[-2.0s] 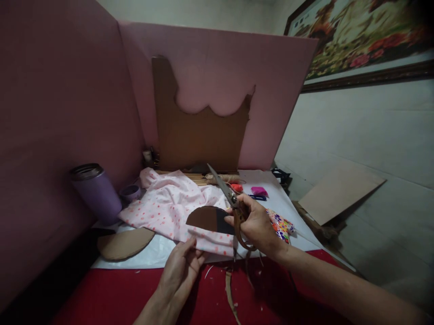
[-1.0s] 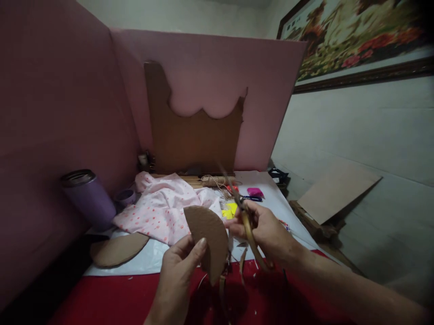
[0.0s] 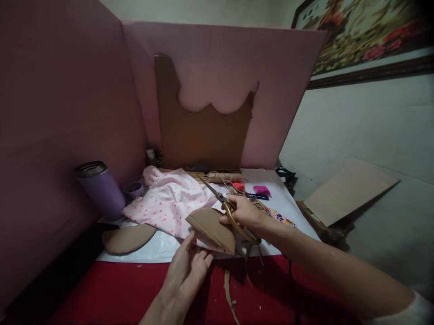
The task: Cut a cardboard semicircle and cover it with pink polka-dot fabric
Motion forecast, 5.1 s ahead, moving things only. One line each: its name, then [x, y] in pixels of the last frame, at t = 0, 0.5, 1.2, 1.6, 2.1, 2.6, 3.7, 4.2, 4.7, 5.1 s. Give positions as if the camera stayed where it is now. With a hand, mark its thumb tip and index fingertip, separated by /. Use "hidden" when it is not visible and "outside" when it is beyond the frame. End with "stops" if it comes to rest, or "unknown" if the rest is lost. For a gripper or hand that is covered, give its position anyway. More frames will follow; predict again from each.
gold-handled scissors: [226, 204] [213, 203] [213, 204] [213, 204] [211, 205] [211, 208] [208, 202] [214, 196] [240, 166] [246, 184]
cardboard semicircle with blue patch: [212, 227] [206, 229] [206, 230] [206, 229] [207, 230] [207, 232] [204, 240] stops
left hand: [199, 231]/[202, 225] [188, 232]/[197, 220] [187, 230]/[197, 220] [185, 231]/[197, 222] [191, 232]/[198, 223] [196, 239]/[196, 227] stops
right hand: [222, 222]/[226, 211] [215, 224]/[216, 212] [215, 224]/[213, 213] [216, 224]/[213, 213] [216, 225]/[212, 215] [216, 227]/[212, 217] [215, 211]/[211, 208] [220, 202]/[218, 200] [241, 176]/[243, 172] [244, 190]/[246, 183]

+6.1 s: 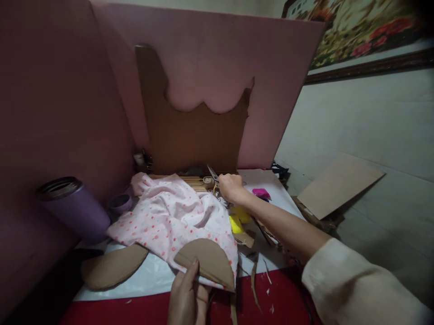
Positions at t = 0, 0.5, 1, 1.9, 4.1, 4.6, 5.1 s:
cardboard semicircle with blue patch: [207, 260] [203, 261] [205, 259] [199, 254] [201, 252] [217, 261] [226, 260]
pink polka-dot fabric: [175, 218] [167, 220] [168, 219] [169, 217] [175, 216] [179, 226] [180, 234]
left hand: [199, 260]/[196, 246] [198, 257]/[196, 243] [192, 259]/[196, 246] [186, 257]/[189, 241] unknown
right hand: [214, 187]/[217, 183] [204, 247]/[207, 242] [207, 237]/[206, 240] [193, 235]/[195, 236] [213, 263]/[214, 254] [235, 270]/[236, 262] [240, 260]/[247, 259]

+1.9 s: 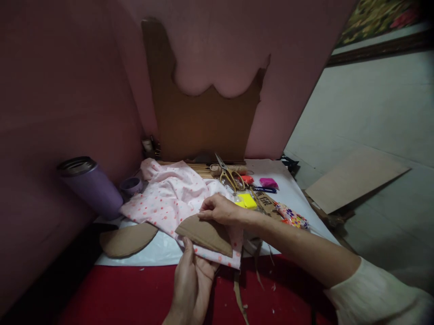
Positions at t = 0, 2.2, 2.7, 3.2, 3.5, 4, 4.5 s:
cardboard semicircle with blue patch: [205, 234] [206, 232] [221, 240] [230, 240] [230, 239] [230, 239] [228, 236]
plain cardboard semicircle: [128, 240] [128, 240] [128, 240] [128, 240] [131, 262] [104, 237] [178, 156]
pink polka-dot fabric: [176, 199] [182, 197] [186, 207] [187, 214] [192, 214] [196, 210] [191, 209]
right hand: [199, 216]/[201, 218] [218, 242]/[219, 234] [239, 249]/[240, 243] [244, 240]/[251, 240] [243, 242]/[250, 241] [243, 242]/[243, 238] [244, 238]/[239, 231]

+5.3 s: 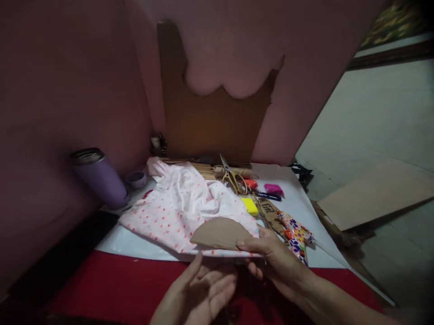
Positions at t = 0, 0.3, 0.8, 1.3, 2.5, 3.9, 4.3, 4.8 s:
cardboard semicircle with blue patch: [221, 234] [222, 239] [220, 242] [216, 249] stops
left hand: [207, 257]/[219, 259] [194, 234]/[207, 224] [183, 236]/[206, 223] [201, 242]/[206, 232] [203, 242]/[206, 231] [204, 242]/[209, 232] [206, 241]/[214, 230] [206, 241]/[212, 229]
right hand: [239, 242]/[245, 238] [239, 249]/[242, 243] [238, 255]/[240, 247] [231, 264]/[229, 253] [237, 230]/[232, 246] unknown

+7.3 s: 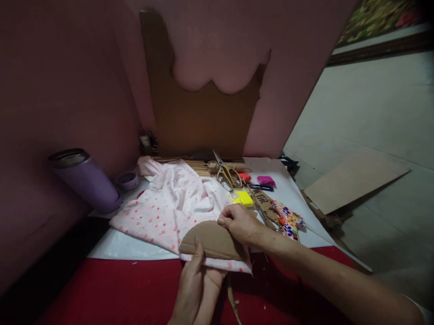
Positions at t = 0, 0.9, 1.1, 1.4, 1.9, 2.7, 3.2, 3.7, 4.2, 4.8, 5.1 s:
cardboard semicircle with blue patch: [212, 241] [212, 239] [209, 239] [208, 238] [208, 236] [207, 236] [208, 237] [214, 236] [231, 244] stops
left hand: [204, 239]/[208, 225] [202, 240]/[205, 225] [201, 241]/[202, 226] [201, 239]/[204, 224] [199, 236]/[205, 223] [196, 236]/[206, 223] [199, 236]/[202, 219] [222, 270]/[223, 268] [227, 216]/[234, 220] [228, 214]/[233, 220] [231, 214]/[237, 221]
right hand: [220, 220]/[221, 226] [234, 229]/[222, 241] [226, 223]/[220, 229] [229, 223]/[235, 237] [231, 219]/[241, 231] [235, 220]/[241, 235] [237, 234]/[238, 235] [241, 233]/[243, 235] [240, 234]/[239, 231] [241, 231]/[242, 231] [240, 227]/[241, 232]

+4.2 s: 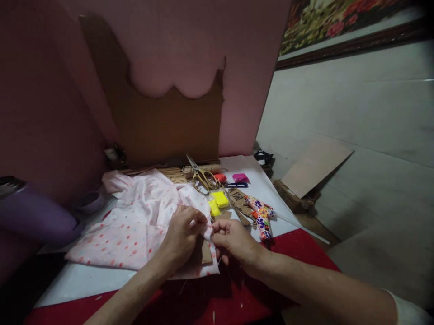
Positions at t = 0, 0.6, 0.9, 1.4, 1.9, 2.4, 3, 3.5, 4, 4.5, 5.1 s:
cardboard semicircle with blue patch: [204, 253] [203, 250] [204, 251] [204, 251] [197, 248] [168, 195] [164, 205] stops
pink polka-dot fabric: [144, 220] [145, 220] [145, 221] [143, 220] [148, 219] [167, 231] [163, 235] [163, 233] [157, 233] [155, 240] [157, 240]
left hand: [199, 223]/[206, 227] [200, 221]/[205, 227] [203, 221]/[209, 227] [200, 225]/[205, 224] [191, 266]/[197, 240] [166, 203]/[173, 189] [140, 227]/[147, 220] [100, 241]/[101, 236] [81, 233]/[77, 237] [112, 252]/[116, 240] [136, 242]/[144, 238]
right hand: [212, 240]/[211, 237] [212, 237]/[213, 236] [211, 232]/[213, 238] [206, 229]/[214, 234] [209, 229]/[216, 234] [210, 230]/[218, 234] [212, 229]/[221, 234] [219, 226]/[227, 233] [220, 224]/[228, 229] [214, 234]/[223, 238] [216, 234]/[223, 238]

